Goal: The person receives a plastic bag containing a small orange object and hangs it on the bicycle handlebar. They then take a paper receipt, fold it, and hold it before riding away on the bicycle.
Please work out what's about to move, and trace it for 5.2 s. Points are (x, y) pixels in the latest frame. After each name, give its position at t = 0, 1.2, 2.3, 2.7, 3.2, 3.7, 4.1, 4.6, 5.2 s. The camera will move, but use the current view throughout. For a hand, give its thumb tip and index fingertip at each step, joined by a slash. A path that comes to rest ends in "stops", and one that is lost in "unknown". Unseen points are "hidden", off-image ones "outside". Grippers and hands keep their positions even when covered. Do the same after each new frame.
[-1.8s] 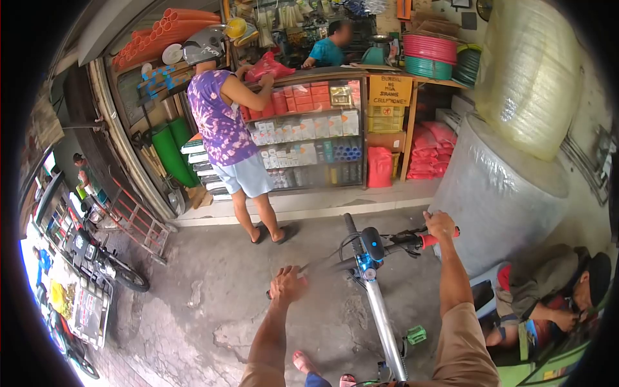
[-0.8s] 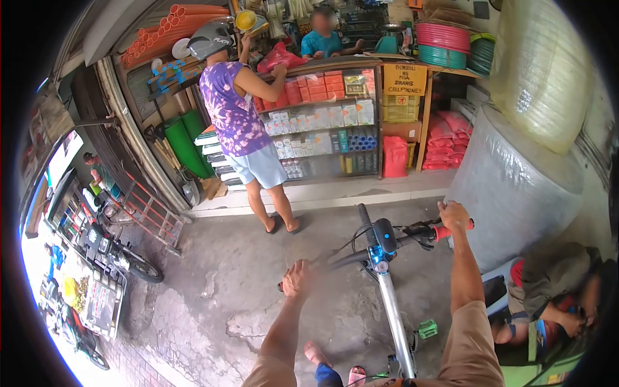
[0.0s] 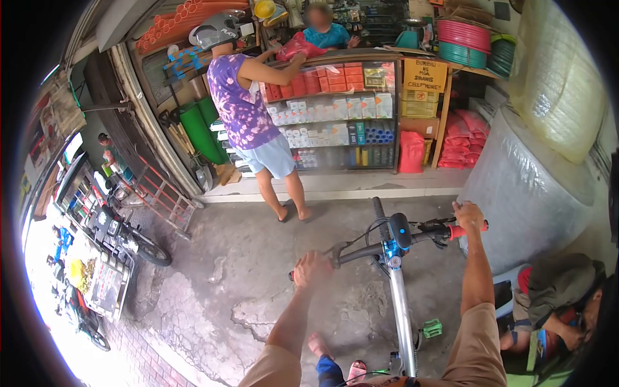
silver bicycle with red grips: (397, 278) (406, 256) (383, 273) (378, 276) (376, 278) (375, 281) (374, 284) stops
left hand: (328, 262)/(320, 258) (339, 242)/(331, 240) (313, 255)/(305, 251) (307, 257)/(300, 254) (307, 258)/(299, 255) (306, 260)/(297, 258) (302, 262)/(294, 260) stops
right hand: (456, 203)/(464, 209) (458, 185)/(465, 191) (450, 194)/(456, 200) (448, 195)/(454, 201) (447, 197)/(453, 202) stops

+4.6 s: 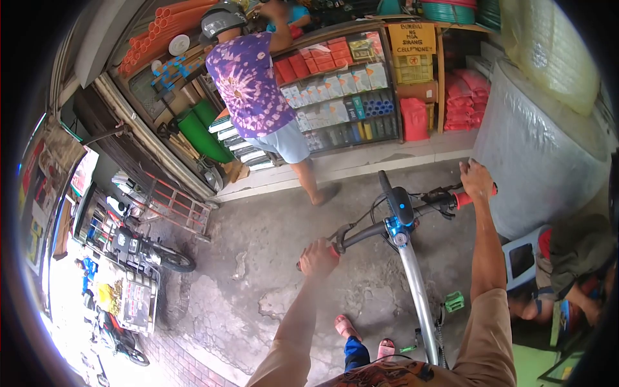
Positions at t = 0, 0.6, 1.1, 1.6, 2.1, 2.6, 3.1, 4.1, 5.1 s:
silver bicycle with red grips: (406, 255) (405, 256) (398, 259) (399, 256) (401, 249) (392, 255) (401, 264) (402, 259) (405, 257)
left hand: (334, 245)/(325, 244) (331, 246)/(324, 243) (326, 248)/(318, 246) (328, 246)/(319, 244) (333, 240)/(325, 239) (323, 253)/(314, 246) (325, 260)/(316, 253) (332, 253)/(326, 248) (335, 254)/(327, 251)

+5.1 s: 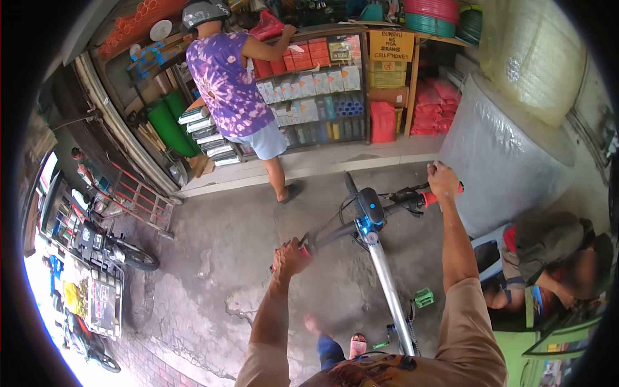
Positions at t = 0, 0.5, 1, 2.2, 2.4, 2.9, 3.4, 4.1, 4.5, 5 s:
left hand: (307, 249)/(299, 246) (304, 252)/(295, 242) (306, 262)/(295, 259) (304, 247)/(300, 234) (304, 250)/(297, 227) (308, 248)/(300, 228) (305, 251)/(294, 234) stops
right hand: (430, 165)/(436, 171) (425, 167)/(431, 172) (429, 175)/(435, 179) (425, 169)/(432, 172) (425, 172)/(432, 174) (426, 166)/(434, 168) (428, 164)/(434, 162) (426, 161)/(427, 150) (428, 159)/(427, 147) (429, 163)/(430, 153)

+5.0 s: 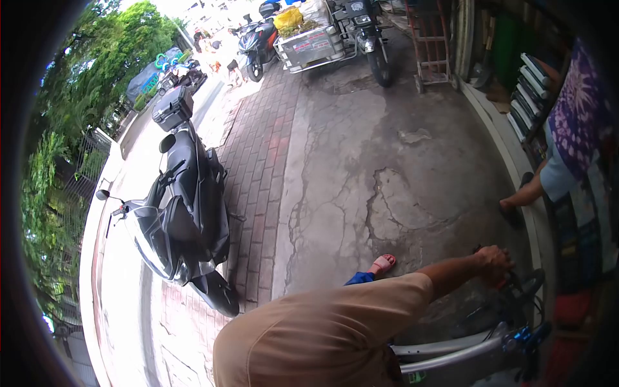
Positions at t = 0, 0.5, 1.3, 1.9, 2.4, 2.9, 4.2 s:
right hand: (541, 377)/(549, 376) (544, 374)/(545, 381) (532, 386)/(539, 380) (536, 381)/(539, 382) stops

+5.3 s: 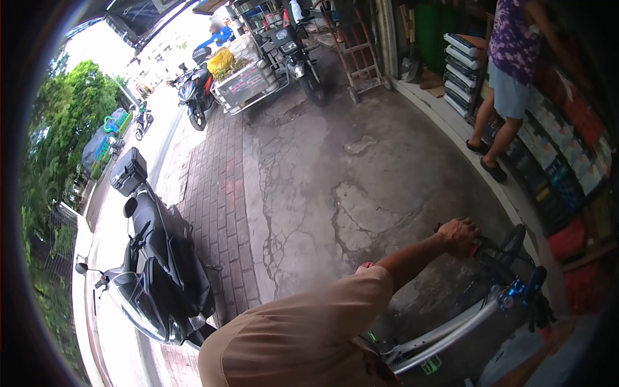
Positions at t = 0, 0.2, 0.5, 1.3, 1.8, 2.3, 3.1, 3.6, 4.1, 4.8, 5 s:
right hand: (567, 322)/(572, 317) (567, 324)/(574, 318) (568, 325)/(575, 320) (569, 324)/(575, 320) (564, 330)/(576, 322) (567, 328)/(576, 320) (574, 324)/(576, 322) (573, 323)/(575, 322) (574, 323)/(577, 321) (570, 327)/(582, 324) (574, 317)/(583, 315)

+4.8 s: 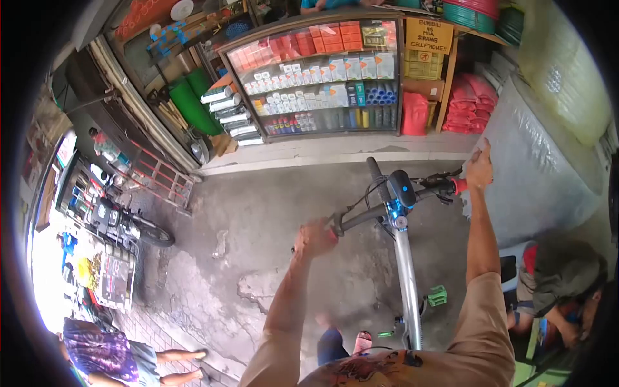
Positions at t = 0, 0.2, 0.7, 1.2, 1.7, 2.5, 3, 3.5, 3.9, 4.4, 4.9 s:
silver bicycle with red grips: (401, 240) (399, 238) (362, 213) (315, 198) (297, 186) (270, 142) (249, 120) (229, 126) (237, 143) (252, 168) (252, 158)
left hand: (329, 231)/(324, 218) (329, 230)/(325, 221) (320, 244)/(310, 229) (285, 237)/(275, 218) (274, 225)/(267, 211) (263, 186)/(252, 174) (234, 162)/(227, 155) (219, 157)/(219, 164) (213, 164)/(210, 166) (215, 172)/(212, 174) (213, 167)/(212, 166)
right hand: (476, 156)/(484, 140) (470, 148)/(476, 135) (396, 95)/(398, 88) (340, 89)/(348, 84) (306, 85)/(312, 81) (275, 70)/(279, 68) (257, 71)/(258, 70) (240, 76)/(246, 71) (273, 162)/(282, 166) (280, 210)/(292, 212) (289, 210)/(294, 210)

